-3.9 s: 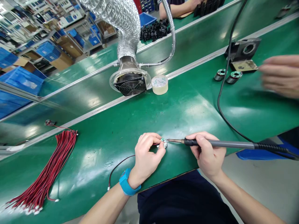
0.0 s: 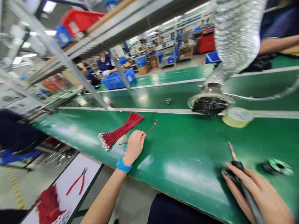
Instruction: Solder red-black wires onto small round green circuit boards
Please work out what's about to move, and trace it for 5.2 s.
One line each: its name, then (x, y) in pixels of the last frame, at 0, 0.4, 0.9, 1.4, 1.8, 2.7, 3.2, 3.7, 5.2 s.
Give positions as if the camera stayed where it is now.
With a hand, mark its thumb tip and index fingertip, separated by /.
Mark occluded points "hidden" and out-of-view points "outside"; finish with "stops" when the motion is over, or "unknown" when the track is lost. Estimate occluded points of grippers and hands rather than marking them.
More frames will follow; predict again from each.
grey soldering iron: (247, 193) (245, 197) (254, 203) (246, 194) outside outside outside outside (280, 185)
round green circuit board: (229, 174) (230, 172) (244, 177) (242, 176) (239, 175) (236, 176) (236, 176) (238, 177) (206, 125)
red-black wire with white plug: (146, 134) (168, 153) (186, 160) (188, 158) (191, 160) (190, 158) (190, 157) (191, 156) (163, 135)
left hand: (146, 135)/(146, 137) (186, 156)/(185, 149) (212, 170)/(213, 171) (216, 170)/(216, 174) (222, 172)/(220, 177) (219, 174)/(219, 178) (219, 174)/(219, 178) (220, 173)/(219, 177) (192, 131)/(189, 128)
right hand: (227, 178)/(226, 164) (221, 176)/(224, 162) (227, 181)/(230, 164) (219, 180)/(223, 161) (261, 192)/(257, 179) (287, 215)/(267, 205) (291, 216)/(268, 206) (277, 207)/(261, 199) (270, 173)/(267, 153)

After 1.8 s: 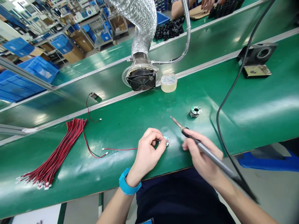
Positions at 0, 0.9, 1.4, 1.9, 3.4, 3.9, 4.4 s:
grey soldering iron: (208, 152) (221, 157) (222, 156) (217, 155) (197, 126) (200, 126) (191, 134)
round green circuit board: (165, 141) (166, 142) (166, 142) (167, 142) (126, 108) (94, 91) (88, 102)
round green circuit board: (195, 111) (195, 111) (195, 111) (195, 111) hidden (193, 116) (182, 124)
red-black wire with white plug: (132, 149) (133, 146) (133, 145) (134, 144) (105, 136) (99, 127) (94, 119)
left hand: (165, 140)/(165, 144) (164, 142)/(165, 145) (164, 141)/(165, 145) (165, 140)/(165, 144) (138, 114)/(134, 113) (107, 93)/(103, 97) (84, 128)/(83, 131)
right hand: (187, 140)/(183, 132) (200, 146)/(191, 147) (202, 145)/(192, 147) (196, 145)/(187, 145) (192, 120)/(186, 107) (190, 121)/(190, 107) (179, 130)/(176, 116)

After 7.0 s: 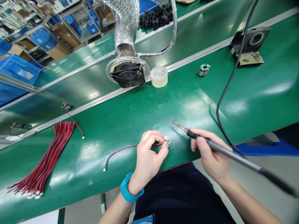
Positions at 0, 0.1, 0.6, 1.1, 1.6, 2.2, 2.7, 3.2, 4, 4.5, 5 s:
grey soldering iron: (217, 147) (224, 146) (221, 148) (224, 148) (220, 147) (222, 146) (222, 148) (223, 147) (223, 72) (205, 78) (192, 103)
round green circuit board: (166, 142) (168, 141) (172, 138) (175, 137) (176, 136) (180, 136) (184, 140) (185, 140) (170, 148) (153, 143) (140, 139)
round green circuit board: (204, 70) (204, 70) (204, 70) (204, 70) (204, 70) (204, 70) (204, 70) (204, 70) (204, 70) (198, 71) (183, 96)
red-black wire with white plug: (129, 147) (130, 146) (132, 145) (133, 144) (134, 143) (135, 141) (135, 144) (135, 144) (129, 147) (117, 149) (107, 151)
left hand: (164, 142)/(165, 146) (164, 142)/(165, 147) (164, 142)/(165, 146) (164, 142)/(165, 146) (164, 141)/(165, 145) (165, 141)/(165, 146) (164, 141)/(164, 146) (164, 141)/(163, 146) (159, 138)/(157, 144) unknown
right hand: (195, 138)/(190, 131) (206, 137)/(197, 137) (202, 140)/(193, 143) (206, 139)/(197, 142) (200, 140)/(190, 141) (203, 139)/(193, 140) (199, 139)/(189, 142) (201, 139)/(190, 141) (209, 72)/(210, 58) (194, 72)/(192, 65) (182, 99)/(178, 91)

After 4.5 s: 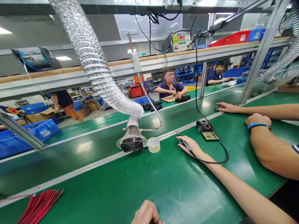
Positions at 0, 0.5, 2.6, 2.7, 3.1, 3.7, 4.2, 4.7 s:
grey soldering iron: (188, 148) (182, 171) (169, 194) (169, 195) (170, 202) (167, 202) (173, 207) (170, 214)
round green circuit board: (145, 220) (131, 217) (58, 178) stops
round green circuit board: (181, 142) (174, 164) (162, 194) (162, 195) (160, 197) (159, 195) (162, 197) (157, 205)
red-black wire with white plug: outside outside (43, 193) stops
red-black wire with white plug: hidden hidden hidden hidden hidden outside (104, 217) (110, 221)
right hand: (179, 144)/(177, 138) (173, 166)/(170, 159) (163, 199)/(156, 183) (162, 200)/(156, 183) (159, 200)/(154, 188) (158, 197)/(152, 187) (161, 201)/(156, 186) (155, 210)/(155, 188)

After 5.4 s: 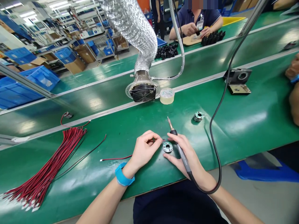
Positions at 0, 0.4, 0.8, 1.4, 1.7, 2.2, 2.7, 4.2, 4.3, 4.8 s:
grey soldering iron: (182, 153) (194, 156) (220, 162) (219, 160) (218, 160) (213, 164) (216, 161) (196, 126) (193, 126) (196, 127)
round green circuit board: (168, 147) (175, 144) (178, 140) (180, 139) (181, 139) (185, 138) (199, 143) (199, 147) (185, 145) (115, 98)
round green circuit board: (199, 116) (199, 116) (199, 116) (199, 116) (199, 116) (199, 116) (199, 116) (188, 120) (186, 122) (190, 123)
red-black wire with white plug: (129, 157) (138, 154) (142, 151) (144, 151) (144, 150) (146, 150) (148, 153) (144, 152) (136, 153) (101, 127)
left hand: (162, 139)/(162, 144) (167, 145)/(166, 149) (169, 146)/(169, 150) (169, 146)/(168, 149) (168, 146)/(168, 149) (168, 146)/(169, 149) (167, 145)/(168, 149) (169, 147)/(168, 143) (167, 148)/(165, 143) (124, 100)/(120, 102)
right hand: (166, 153)/(167, 135) (179, 147)/(179, 134) (205, 152)/(194, 153) (204, 150)/(194, 152) (203, 149)/(193, 151) (198, 153)/(188, 153) (200, 150)/(189, 150) (189, 120)/(185, 109) (188, 121)/(183, 110) (185, 128)/(184, 113)

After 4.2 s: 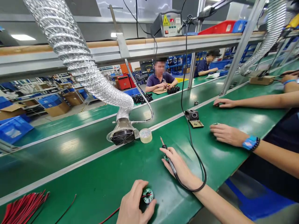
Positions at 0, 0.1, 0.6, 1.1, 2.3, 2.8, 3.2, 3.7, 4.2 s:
grey soldering iron: (171, 164) (169, 165) (173, 165) (172, 168) (171, 170) (168, 174) (168, 171) (169, 176) (160, 188)
round green circuit board: (148, 196) (145, 195) (94, 150) (63, 171) stops
round green circuit board: (166, 158) (165, 159) (166, 161) (165, 165) (164, 166) (162, 168) (161, 165) (161, 169) (149, 182)
red-black wire with white plug: (113, 213) (107, 216) (63, 193) (56, 211) stops
red-black wire with white plug: hidden hidden hidden hidden outside outside (89, 221) (114, 213) (108, 215)
left hand: (150, 197)/(149, 191) (150, 198)/(147, 192) (106, 146)/(101, 148) (93, 178)/(93, 172) outside unknown
right hand: (165, 159)/(159, 149) (164, 160)/(159, 150) (164, 167)/(161, 152) (162, 167)/(159, 154) (160, 169)/(157, 158) (161, 167)/(154, 160) (160, 165)/(155, 158) (160, 170)/(155, 162) (150, 187)/(146, 173)

